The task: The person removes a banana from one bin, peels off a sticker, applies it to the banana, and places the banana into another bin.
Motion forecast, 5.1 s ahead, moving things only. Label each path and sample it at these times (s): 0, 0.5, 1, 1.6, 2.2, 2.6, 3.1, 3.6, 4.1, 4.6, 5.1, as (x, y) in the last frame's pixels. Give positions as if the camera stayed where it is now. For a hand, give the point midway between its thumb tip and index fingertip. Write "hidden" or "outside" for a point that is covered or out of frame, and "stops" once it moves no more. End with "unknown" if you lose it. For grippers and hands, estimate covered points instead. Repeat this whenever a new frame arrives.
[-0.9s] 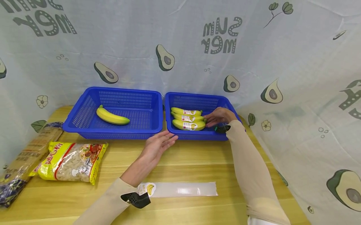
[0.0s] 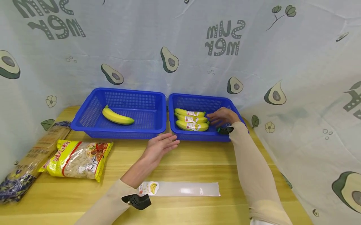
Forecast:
left hand: (178, 138) (166, 141) (156, 135) (126, 116) (87, 105) (69, 108) (72, 118) (78, 124) stops
right hand: (215, 117) (216, 108) (211, 97) (196, 85) (175, 81) (165, 82) (152, 84) (143, 91) (134, 97) (128, 106) (127, 116)

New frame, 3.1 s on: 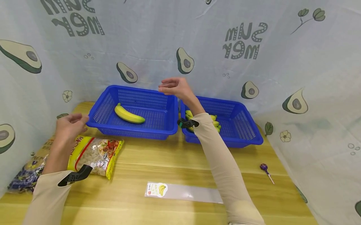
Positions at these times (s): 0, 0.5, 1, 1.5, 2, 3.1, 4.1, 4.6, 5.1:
yellow banana with green tips: (129, 116) (129, 116) (129, 116) (129, 116) (128, 115) (130, 116) (139, 110) (151, 115) (162, 122)
left hand: (87, 114) (92, 120) (95, 121) stops
right hand: (166, 85) (156, 91) (147, 97) (141, 106) (138, 115) (142, 112) (155, 106) (169, 111) (182, 118)

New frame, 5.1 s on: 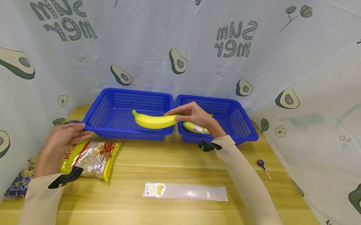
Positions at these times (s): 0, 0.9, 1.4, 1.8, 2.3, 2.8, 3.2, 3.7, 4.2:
yellow banana with green tips: (156, 122) (168, 146) (170, 158) (173, 161) (174, 159) (176, 159) stops
left hand: (91, 125) (91, 125) (90, 126) (90, 125) (90, 125) (94, 123) (108, 137) (106, 136) (126, 151)
right hand: (176, 117) (190, 140) (191, 153) (192, 157) stops

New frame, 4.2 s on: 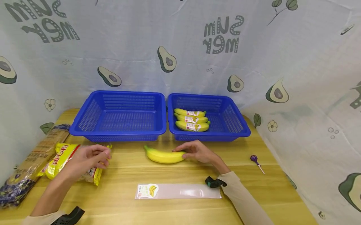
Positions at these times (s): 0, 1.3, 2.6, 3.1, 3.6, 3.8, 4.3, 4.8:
banana picture sticker: (147, 191) (147, 191) (164, 178) (168, 176) stops
white sticker backing strip: (178, 191) (178, 190) (186, 176) (187, 174) (186, 173) (185, 173) (187, 173) (189, 175)
left hand: (115, 153) (148, 193) (165, 176) (166, 171) (167, 174) stops
right hand: (185, 155) (185, 152) (166, 174) (170, 173) stops

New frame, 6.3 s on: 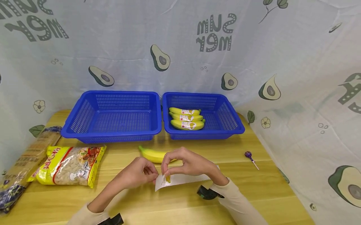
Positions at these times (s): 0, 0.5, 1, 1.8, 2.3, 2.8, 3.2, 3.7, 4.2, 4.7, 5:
banana picture sticker: (166, 178) (172, 177) (170, 171) (161, 158) (161, 154) (162, 156) (162, 156) (162, 157) (161, 156) (162, 157) (163, 159)
white sticker backing strip: (187, 179) (188, 190) (191, 192) stops
left hand: (164, 180) (158, 185) (165, 169) (159, 161) (158, 156) (160, 159) (160, 159) (159, 158) (162, 155) (159, 155) (158, 156)
right hand: (170, 176) (173, 170) (170, 167) (171, 155) (171, 150) (172, 152) (172, 153) (169, 154) (169, 157) (171, 159) (171, 161)

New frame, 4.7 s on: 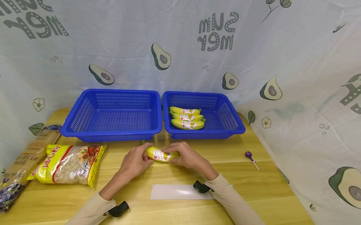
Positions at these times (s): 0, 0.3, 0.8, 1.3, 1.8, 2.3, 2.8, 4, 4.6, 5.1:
yellow banana with green tips: (161, 156) (162, 158) (166, 163) (169, 165) (177, 166) (187, 168) (195, 162) (199, 116) (203, 108) (206, 111)
banana picture sticker: (162, 156) (163, 159) (167, 164) (169, 165) (177, 165) (187, 167) (195, 161) (198, 114) (202, 105) (205, 108)
left hand: (159, 154) (158, 156) (164, 159) (166, 159) (166, 156) (170, 143) (172, 135) (172, 130) stops
right hand: (171, 158) (171, 161) (171, 161) (173, 161) (181, 162) (191, 162) (200, 155) (206, 110) (209, 102) (212, 107)

